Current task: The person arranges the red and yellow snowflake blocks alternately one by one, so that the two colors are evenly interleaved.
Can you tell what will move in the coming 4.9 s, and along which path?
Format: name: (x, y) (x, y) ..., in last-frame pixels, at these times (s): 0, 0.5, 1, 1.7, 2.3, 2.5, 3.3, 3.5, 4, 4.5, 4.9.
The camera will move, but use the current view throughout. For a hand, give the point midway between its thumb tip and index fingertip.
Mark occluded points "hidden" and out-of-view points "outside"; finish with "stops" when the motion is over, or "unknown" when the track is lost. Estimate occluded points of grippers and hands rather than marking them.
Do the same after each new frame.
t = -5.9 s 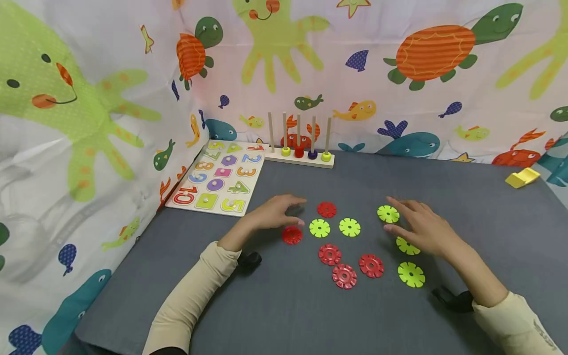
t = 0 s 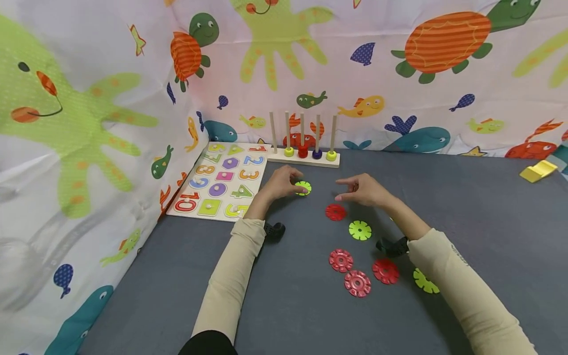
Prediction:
red snowflake block: (335, 212) (335, 212) (335, 212) (335, 213) (330, 188) (327, 188) (320, 189) stops
left hand: (307, 184) (308, 187) (307, 188) (307, 188) (307, 188) (307, 188) (306, 188) (307, 188) (319, 187) stops
right hand: (337, 191) (337, 210) (336, 211) (334, 213) (330, 188) (327, 188) (323, 186) (335, 184) (359, 223) (360, 231) (361, 233)

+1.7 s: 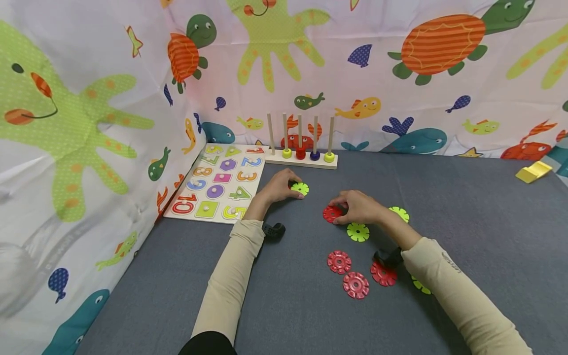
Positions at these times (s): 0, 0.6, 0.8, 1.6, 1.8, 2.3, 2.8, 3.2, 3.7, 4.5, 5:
red snowflake block: (333, 214) (328, 190) (325, 190) (317, 190) stops
yellow snowflake block: (358, 232) (358, 232) (358, 232) (358, 232) (358, 232) (358, 232) (359, 232) (360, 234) (360, 234) (339, 193) (337, 193)
left hand: (305, 189) (305, 189) (305, 189) (304, 189) (305, 189) (317, 188) stops
right hand: (332, 214) (328, 189) (325, 189) (321, 187) (333, 185) (357, 224) (359, 232) (359, 234) (361, 233) (341, 193) (339, 190)

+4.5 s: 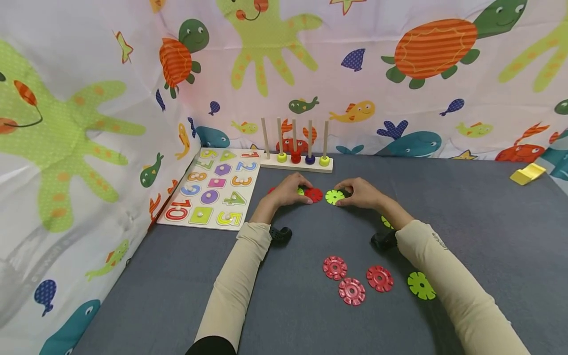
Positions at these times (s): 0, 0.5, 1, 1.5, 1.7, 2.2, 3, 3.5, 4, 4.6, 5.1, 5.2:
red snowflake block: (335, 267) (335, 267) (335, 267) (335, 267) (336, 267) (335, 267) (360, 213) (357, 198) stops
left hand: (314, 195) (314, 194) (326, 194) (335, 197) (335, 197) (334, 197) (335, 197) (335, 197) (335, 198) (334, 197) (338, 197) (343, 196)
right hand: (336, 197) (335, 194) (345, 212) (332, 268) (329, 269) (334, 268) (359, 214) (364, 195) (359, 197) (355, 197) (367, 198) (376, 201)

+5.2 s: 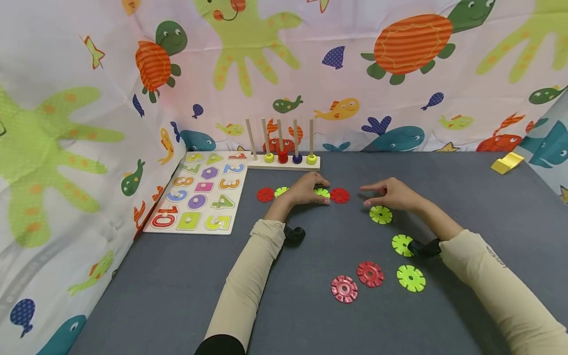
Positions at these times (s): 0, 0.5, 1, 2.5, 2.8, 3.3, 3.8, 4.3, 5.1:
yellow snowflake block: (381, 214) (381, 213) (380, 214) (378, 201) (366, 195) (360, 195) stops
left hand: (331, 194) (341, 195) (341, 195) (341, 195) (341, 195) (341, 195) (346, 195) (359, 195) (360, 195)
right hand: (362, 198) (381, 214) (382, 216) (380, 201) (367, 196) (361, 194) (364, 195) (363, 250) (367, 271)

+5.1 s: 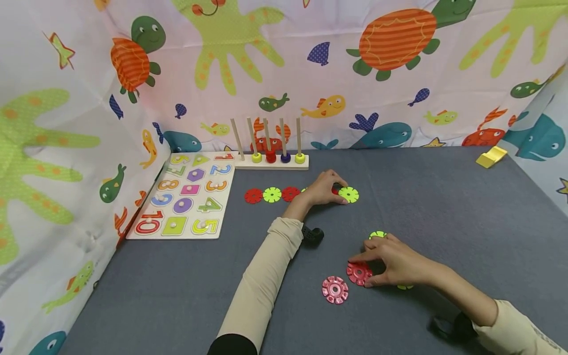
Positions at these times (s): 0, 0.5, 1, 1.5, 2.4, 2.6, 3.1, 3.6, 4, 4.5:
red snowflake block: (359, 273) (360, 275) (376, 202) (369, 197) stops
yellow snowflake block: (378, 236) (378, 236) (378, 236) (378, 236) (378, 236) (378, 236) (388, 236) (387, 233) (399, 196) (395, 194)
left hand: (349, 194) (349, 194) (349, 194) (349, 194) (360, 194) (367, 195) (373, 197) stops
right hand: (356, 272) (359, 275) (376, 201) (368, 196) (376, 209) (381, 229) (381, 240) (381, 236) (394, 200) (391, 196)

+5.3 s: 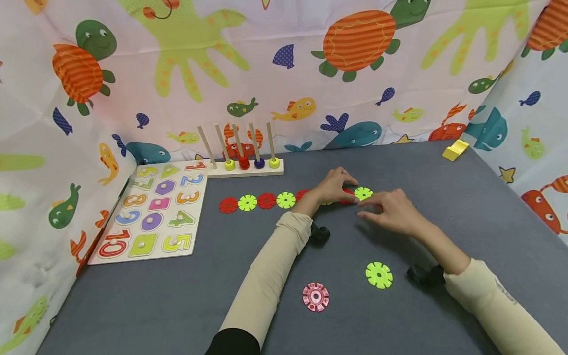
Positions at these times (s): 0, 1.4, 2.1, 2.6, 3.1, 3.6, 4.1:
red snowflake block: (316, 297) (379, 206) (385, 195) stops
yellow snowflake block: (379, 275) (379, 275) (379, 275) (379, 275) (379, 275) (380, 275) (405, 213)
left hand: (360, 193) (364, 195) (364, 194) (369, 194) (386, 195) stops
right hand: (358, 214) (376, 209) (385, 194) (385, 207) (377, 273) (379, 274) (406, 216)

